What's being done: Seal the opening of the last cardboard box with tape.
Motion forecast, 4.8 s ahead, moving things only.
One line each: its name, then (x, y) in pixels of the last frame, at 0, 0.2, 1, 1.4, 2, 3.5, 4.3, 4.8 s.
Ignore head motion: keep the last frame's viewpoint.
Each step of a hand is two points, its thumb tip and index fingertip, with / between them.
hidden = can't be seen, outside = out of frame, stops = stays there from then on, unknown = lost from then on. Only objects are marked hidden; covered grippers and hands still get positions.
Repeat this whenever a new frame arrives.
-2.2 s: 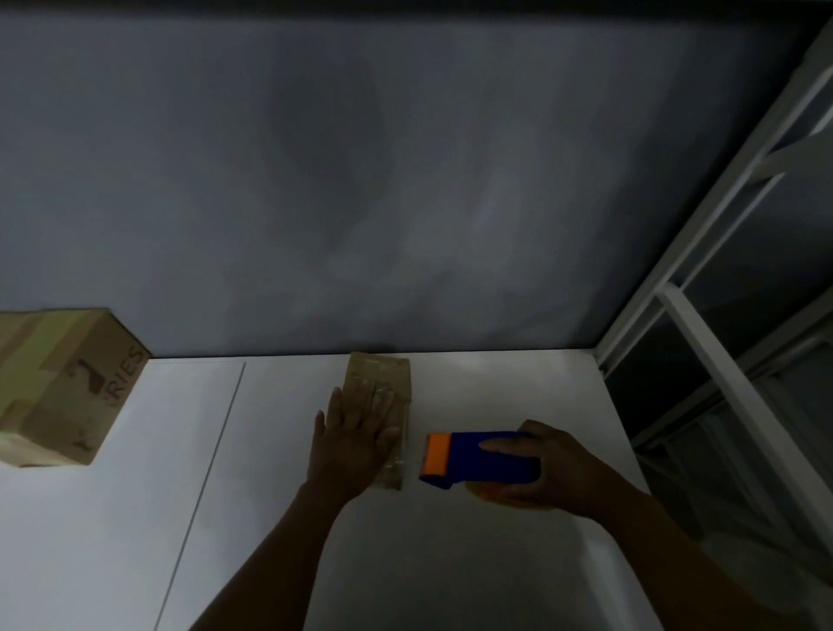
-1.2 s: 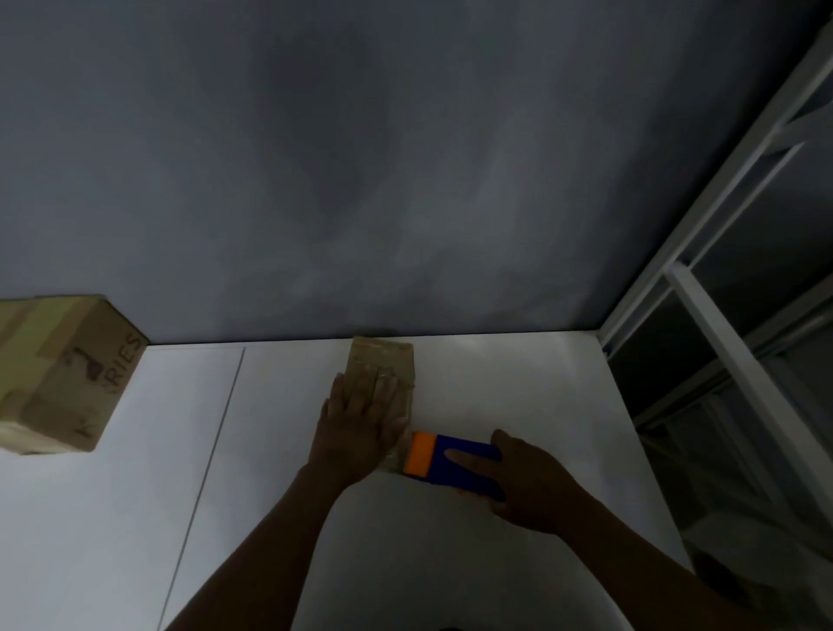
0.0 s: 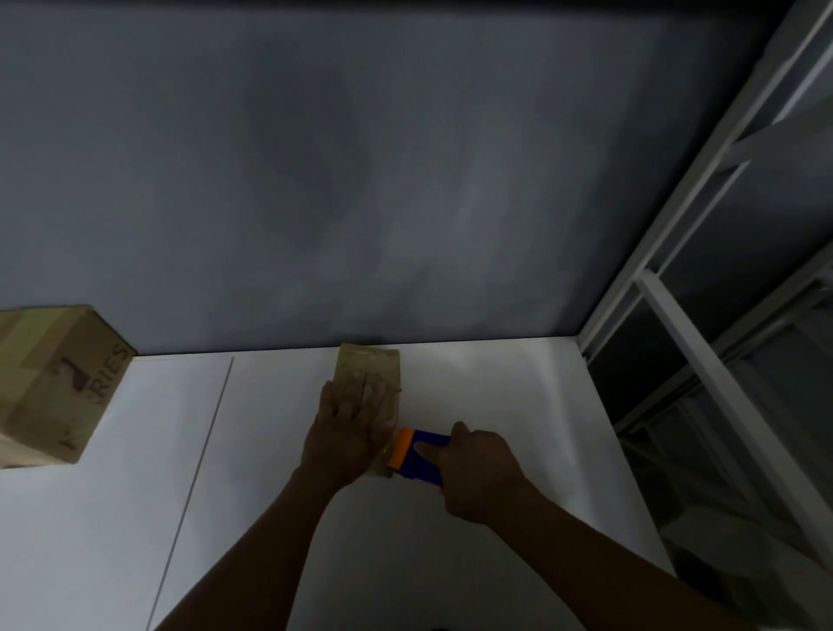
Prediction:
small brown cardboard box: (371, 403) (371, 403) (371, 403) (365, 413) (366, 420) (364, 418) (355, 425) (355, 422)
blue and orange tape dispenser: (429, 458) (429, 448) (482, 432) (492, 432) (506, 439) stops
left hand: (384, 419)/(376, 415) (387, 422)/(387, 412) (378, 423)/(373, 418) (375, 415)/(367, 391) (378, 437)/(363, 399) (365, 447)/(366, 405) (340, 477)/(336, 449) (341, 479)/(339, 454)
right hand: (439, 476)/(415, 427) (440, 460)/(413, 422) (479, 448)/(485, 391) (483, 434)/(496, 406) (444, 416)/(440, 407) (419, 451)/(415, 449) (383, 475)/(390, 464) (386, 477)/(385, 452)

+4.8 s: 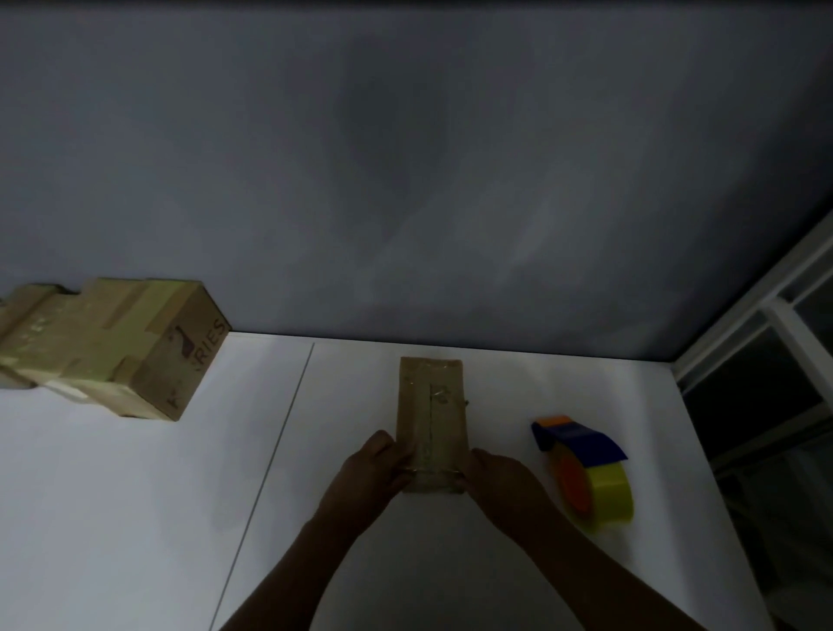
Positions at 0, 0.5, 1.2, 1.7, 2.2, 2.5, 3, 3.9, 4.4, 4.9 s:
small brown cardboard box: (432, 423) (431, 420) (426, 426) (428, 425) (438, 410) (450, 434) (451, 422) (472, 414) (470, 423) (470, 423)
blue and orange tape dispenser: (584, 467) (584, 467) (584, 467) (584, 467) (584, 467) (584, 467) (584, 467) (579, 467) (554, 408) (525, 422)
left hand: (413, 478)/(413, 453) (414, 469)/(413, 446) (419, 484)/(420, 460) (418, 402)/(377, 370) (412, 413)/(375, 373) (405, 433)/(360, 405) (425, 458)/(430, 419) (457, 423)/(448, 406) (472, 347)/(492, 371) (464, 384)/(465, 385)
right hand: (458, 484)/(459, 459) (448, 469)/(453, 447) (485, 473)/(462, 434) (463, 460)/(487, 441) (483, 432)/(479, 408) (492, 417)/(507, 388) (466, 440)/(475, 408) (564, 464)/(558, 439) (561, 435)/(572, 379) (530, 470)/(544, 369)

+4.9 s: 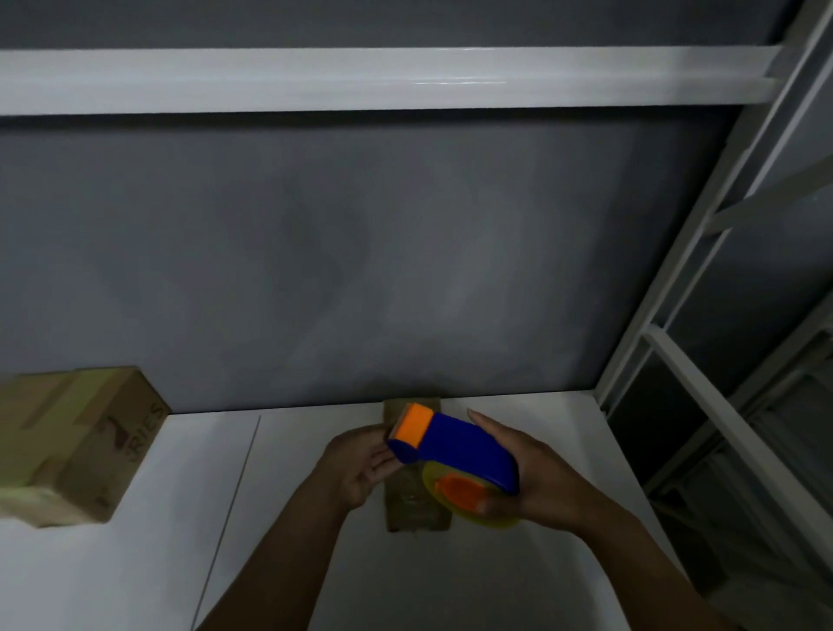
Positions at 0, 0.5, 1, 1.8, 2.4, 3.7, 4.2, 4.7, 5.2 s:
small brown cardboard box: (413, 475) (413, 475) (413, 475) (413, 475) (413, 475) (407, 455) (412, 452) stops
blue and orange tape dispenser: (458, 459) (454, 459) (474, 478) (495, 472) (489, 477) (474, 492) (472, 499) (519, 507) (517, 508)
left hand: (404, 432)/(406, 434) (372, 425)/(369, 424) (364, 434)/(363, 434) (368, 469)/(367, 475) (370, 483)/(369, 495) (375, 467)/(369, 458) (395, 467)/(392, 436) (400, 472)/(391, 438) (438, 494)/(406, 442)
right hand: (466, 504)/(468, 408) (462, 498)/(454, 423) (486, 496)/(492, 488) (493, 455)/(515, 470) (481, 456)/(504, 472) (473, 467)/(491, 488) (474, 476)/(487, 499) (516, 489)/(537, 506) (509, 513)/(521, 513)

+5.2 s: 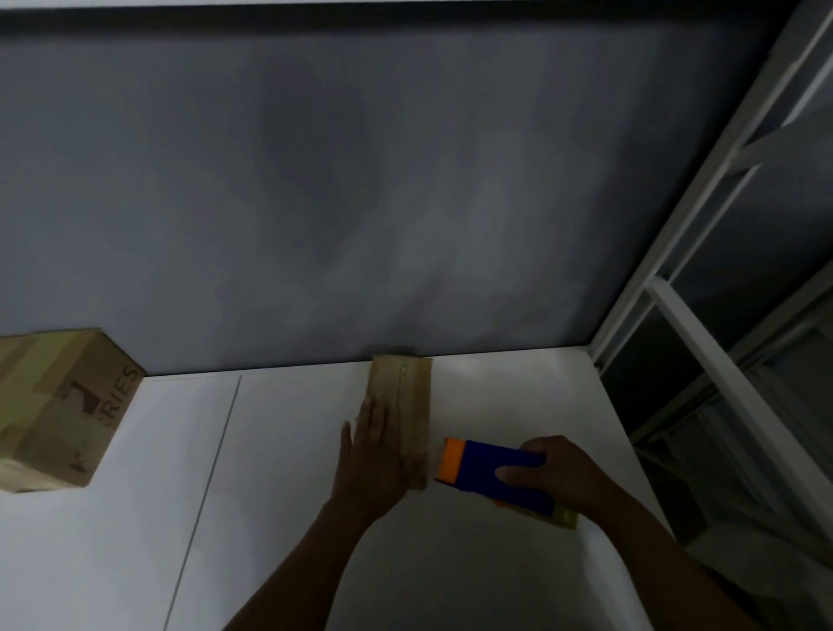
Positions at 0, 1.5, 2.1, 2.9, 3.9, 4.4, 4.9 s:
small brown cardboard box: (400, 419) (397, 420) (396, 420) (383, 424) stops
blue and orange tape dispenser: (502, 475) (469, 470) (462, 467) (513, 417) (520, 453) stops
left hand: (422, 457)/(390, 405) (413, 461)/(387, 408) (408, 444)/(379, 407) (399, 435)/(373, 417) (353, 462)/(349, 455) (356, 467)/(350, 451) (360, 471)/(362, 434)
right hand: (493, 479)/(507, 477) (456, 442)/(485, 463) (454, 436)/(491, 462) (508, 426)/(524, 450) (416, 457)/(408, 460) (412, 452)/(416, 438) (402, 458)/(405, 429)

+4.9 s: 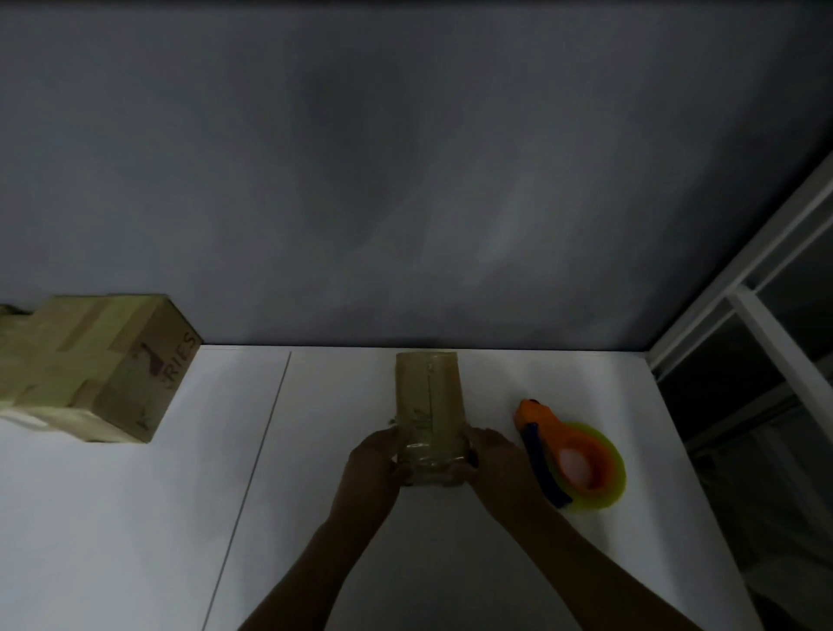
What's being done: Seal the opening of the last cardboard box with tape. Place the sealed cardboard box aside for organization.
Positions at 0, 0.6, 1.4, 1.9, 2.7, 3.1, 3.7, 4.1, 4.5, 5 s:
small brown cardboard box: (431, 416) (430, 414) (429, 411) (421, 426) (433, 449) (414, 453) (190, 505) outside outside outside
left hand: (411, 458)/(415, 421) (419, 464)/(412, 424) (408, 455)/(389, 408) (398, 436)/(396, 435) (390, 434)/(381, 434) (377, 458)/(365, 437) (121, 528)/(124, 500) outside outside outside
right hand: (454, 449)/(458, 420) (437, 461)/(454, 428) (464, 452)/(471, 414) (469, 439)/(459, 432) (479, 457)/(477, 456) (458, 448)/(468, 431) (255, 481)/(297, 438) outside/(25, 492) outside outside

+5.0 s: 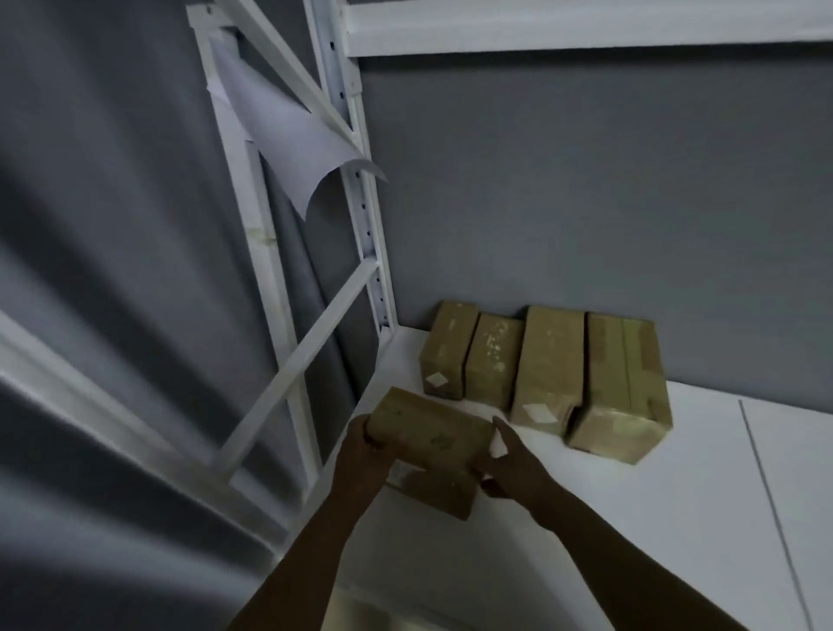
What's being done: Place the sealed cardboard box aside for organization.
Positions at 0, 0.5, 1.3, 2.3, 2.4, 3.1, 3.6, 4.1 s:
small brown cardboard box: (428, 448) (420, 428) (379, 379) (409, 330) (410, 330) (405, 335) (405, 335) hidden
left hand: (411, 432)/(382, 418) (406, 411)/(387, 371) (377, 415)/(385, 387) (403, 349)/(413, 331) (405, 352)/(413, 329) (474, 364)/(482, 330) (732, 491)/(719, 431) outside
right hand: (467, 456)/(493, 415) (444, 483)/(461, 448) (438, 397)/(444, 371) (456, 386)/(454, 352) (455, 389)/(454, 352) (524, 407)/(536, 371) outside outside

